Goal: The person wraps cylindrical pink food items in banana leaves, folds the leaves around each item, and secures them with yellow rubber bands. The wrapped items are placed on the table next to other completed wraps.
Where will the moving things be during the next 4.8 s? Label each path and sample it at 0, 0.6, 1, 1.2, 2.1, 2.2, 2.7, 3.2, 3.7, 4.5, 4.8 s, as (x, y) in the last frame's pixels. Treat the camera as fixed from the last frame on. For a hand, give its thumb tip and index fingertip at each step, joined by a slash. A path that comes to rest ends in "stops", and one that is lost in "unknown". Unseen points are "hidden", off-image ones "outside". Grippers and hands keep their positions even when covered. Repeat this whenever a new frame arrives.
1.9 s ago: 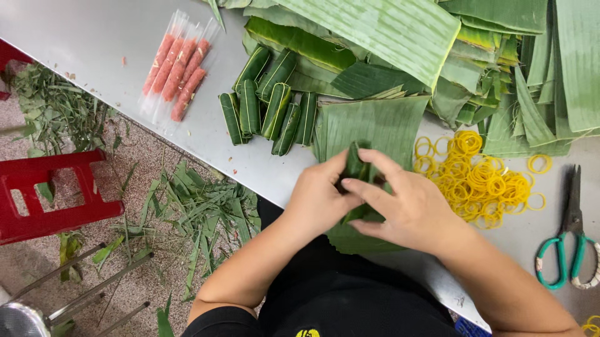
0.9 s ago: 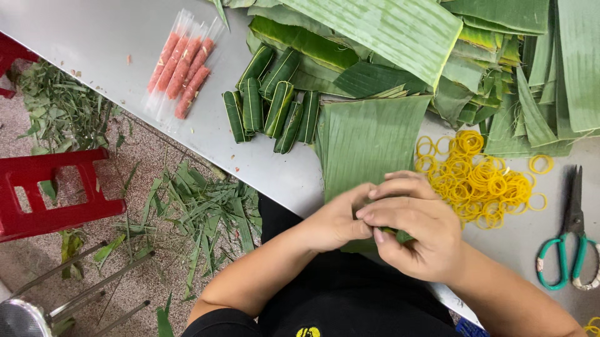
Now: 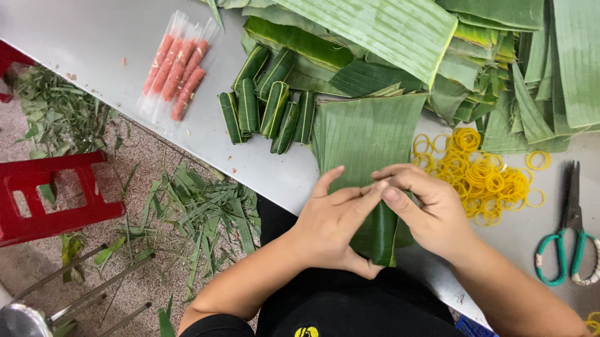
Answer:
rolled banana leaf parcel: (382, 229) (361, 208) (343, 212) (364, 234) (299, 169) (332, 203) (349, 188) (327, 223) (246, 98) (248, 105) (248, 105)
large ribbed banana leaf: (375, 30) (375, 30) (375, 30) (375, 30) (375, 30) (375, 30) (375, 30) (375, 30) (381, 58) (336, 221) (344, 247)
yellow rubber band: hidden (434, 153) (371, 178) (385, 190) (340, 197) (330, 205) (343, 189) (325, 223) hidden hidden hidden
left hand: (380, 257)/(382, 191) (365, 250)/(355, 167) (322, 253)/(355, 169) (352, 272)/(358, 188) (322, 211)/(302, 144) (354, 221)/(305, 168) (359, 231)/(338, 156) (317, 258)/(327, 175) (276, 149)/(252, 102) (326, 170)/(349, 169) (360, 230)/(352, 216)
right hand: (388, 196)/(378, 194) (430, 161)/(431, 155) (375, 197)/(373, 198) (399, 182)/(387, 196) (388, 263)/(379, 253) (405, 208)/(373, 194) (364, 228)/(350, 191) (364, 184)/(357, 188) (397, 102)/(398, 90) (376, 217)/(342, 204) (363, 204)/(376, 197)

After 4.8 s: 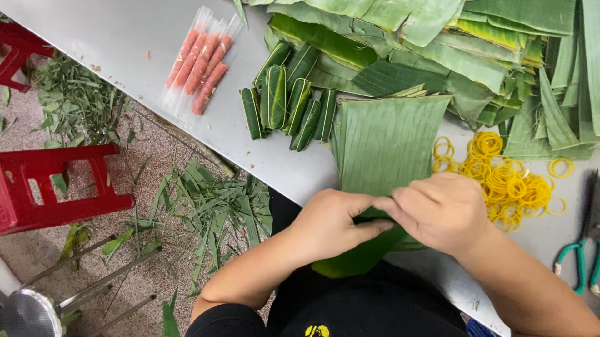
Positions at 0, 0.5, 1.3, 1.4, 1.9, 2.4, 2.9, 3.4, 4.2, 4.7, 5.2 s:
large ribbed banana leaf: (364, 243) (405, 135) (380, 163) (379, 159) (381, 162) (381, 157) (378, 152) (380, 139) (376, 179) (384, 176) (379, 175)
pink sausage in clear plastic: (209, 89) (207, 88) (244, 125) (311, 177) (376, 188) (380, 185) hidden hidden hidden hidden hidden
pale rectangular banana leaf sheet: (387, 157) (387, 157) (387, 157) (387, 157) (387, 157) (387, 157) (387, 157) (387, 157) (387, 157) (387, 157) (401, 141)
left hand: (380, 228)/(371, 214) (232, 99)/(216, 81) (264, 139)/(256, 113) (307, 173)/(312, 148) (349, 185)/(345, 186) (370, 208)/(372, 188) (375, 188)/(380, 172) (373, 164)/(374, 150) (362, 236)/(371, 213) (373, 186)/(373, 173) (371, 187)/(377, 168)
right hand: (385, 202)/(398, 195) (398, 199)/(386, 185) (368, 209)/(361, 186) (380, 205)/(366, 177) (403, 193)/(409, 201) (391, 214)/(387, 192) (395, 191)/(395, 170) (393, 164)/(396, 144) (394, 202)/(387, 180) (391, 197)/(397, 178) (386, 190)/(388, 168)

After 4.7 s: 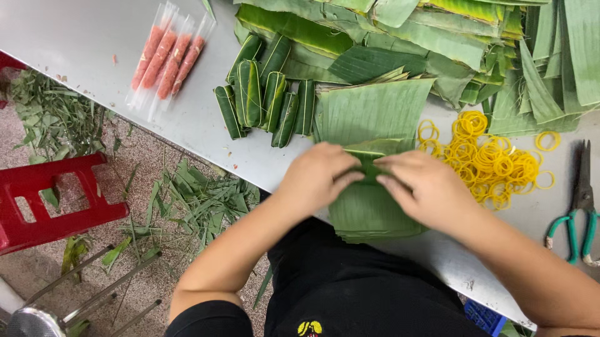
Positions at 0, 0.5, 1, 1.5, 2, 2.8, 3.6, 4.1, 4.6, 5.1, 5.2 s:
pale rectangular banana leaf sheet: (370, 136) (366, 137) (371, 126) (374, 118) (351, 171) (371, 190) (378, 220) (378, 198) (382, 231) (361, 194) (360, 196)
left hand: (358, 178)/(357, 165) (356, 179)/(360, 160) (362, 162)/(364, 146) (365, 139)/(370, 110) (372, 187)/(368, 158) (367, 222)/(357, 147) (369, 214)/(390, 201) (366, 223)/(386, 174) (382, 263)/(373, 188) (367, 229)/(346, 152) (367, 234)/(351, 151)
right hand: (377, 188)/(382, 168) (372, 181)/(372, 159) (379, 159)/(378, 137) (384, 141)/(382, 111) (385, 169)/(379, 142) (374, 225)/(365, 174) (363, 231)/(365, 202) (394, 192)/(380, 182) (378, 198)/(362, 192) (437, 123)/(444, 120) (430, 132)/(437, 126)

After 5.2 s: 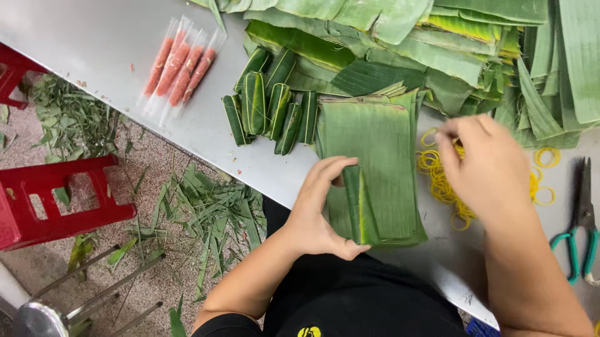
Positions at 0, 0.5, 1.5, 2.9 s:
pale rectangular banana leaf sheet: (360, 205) (379, 224) (347, 216) (272, 98)
yellow rubber band: (433, 138) (392, 179) (375, 188) (269, 90)
left hand: (366, 243)/(353, 161) (363, 253)/(367, 173) (365, 238)/(316, 183) (272, 95)/(247, 86)
right hand: (431, 145)/(438, 140) (396, 199)/(384, 198) (367, 211)/(351, 171) (297, 107)/(315, 84)

